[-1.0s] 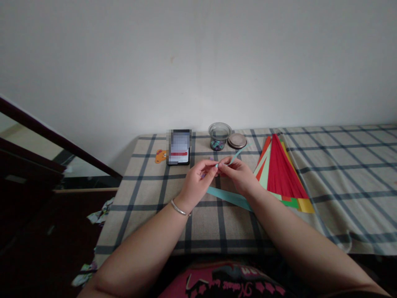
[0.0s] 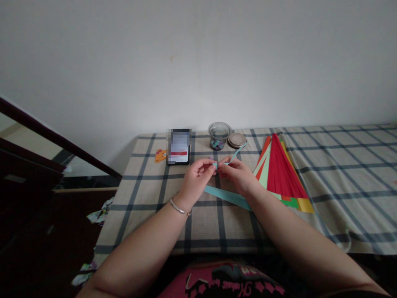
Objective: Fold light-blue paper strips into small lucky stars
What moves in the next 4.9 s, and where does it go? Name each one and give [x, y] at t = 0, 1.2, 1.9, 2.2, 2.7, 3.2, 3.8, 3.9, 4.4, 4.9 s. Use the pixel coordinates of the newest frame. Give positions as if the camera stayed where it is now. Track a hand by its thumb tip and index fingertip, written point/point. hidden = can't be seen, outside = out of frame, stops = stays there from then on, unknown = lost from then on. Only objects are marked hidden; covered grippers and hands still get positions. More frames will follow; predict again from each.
left hand: [216, 166]/[216, 164] [217, 167]/[220, 165] [217, 170]/[223, 160] [215, 168]/[218, 161] [216, 167]/[217, 164] [217, 168]/[218, 164] [216, 168]/[222, 162] [216, 167]/[222, 161] [216, 168]/[220, 159] [215, 168]/[217, 162]

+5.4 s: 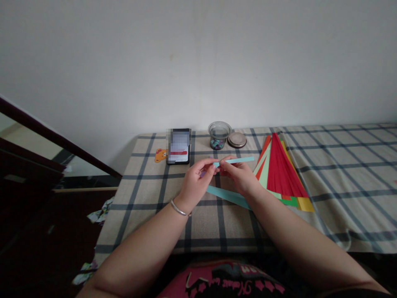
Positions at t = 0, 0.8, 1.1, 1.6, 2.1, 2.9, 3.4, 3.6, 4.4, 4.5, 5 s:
light-blue paper strip with folded knot: [231, 161] [228, 163] [228, 162] [228, 163] [228, 161] [228, 162] [227, 163] [227, 162] [225, 164] [225, 165] [217, 165]

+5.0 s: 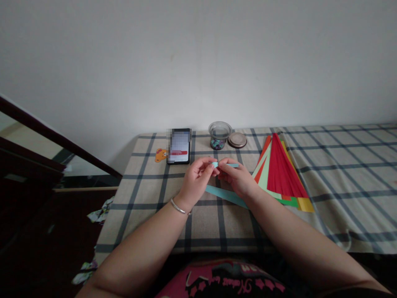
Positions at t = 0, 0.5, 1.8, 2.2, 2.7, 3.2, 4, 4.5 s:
left hand: [216, 165]/[216, 162] [213, 164]/[218, 162] [217, 167]/[220, 162] [215, 166]/[218, 161] [215, 164]/[218, 161] [215, 163]/[221, 160] [218, 168]/[224, 159] [215, 167]/[220, 159]

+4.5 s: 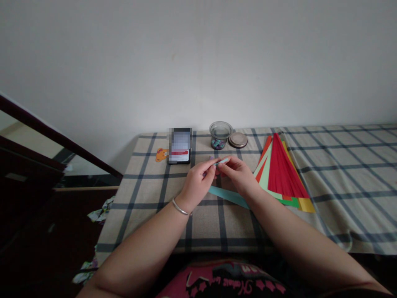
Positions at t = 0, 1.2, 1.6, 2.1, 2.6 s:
left hand: [215, 167]/[220, 159] [218, 168]/[223, 165] [219, 169]/[225, 168] [220, 171]/[218, 166] [218, 169]/[217, 165]

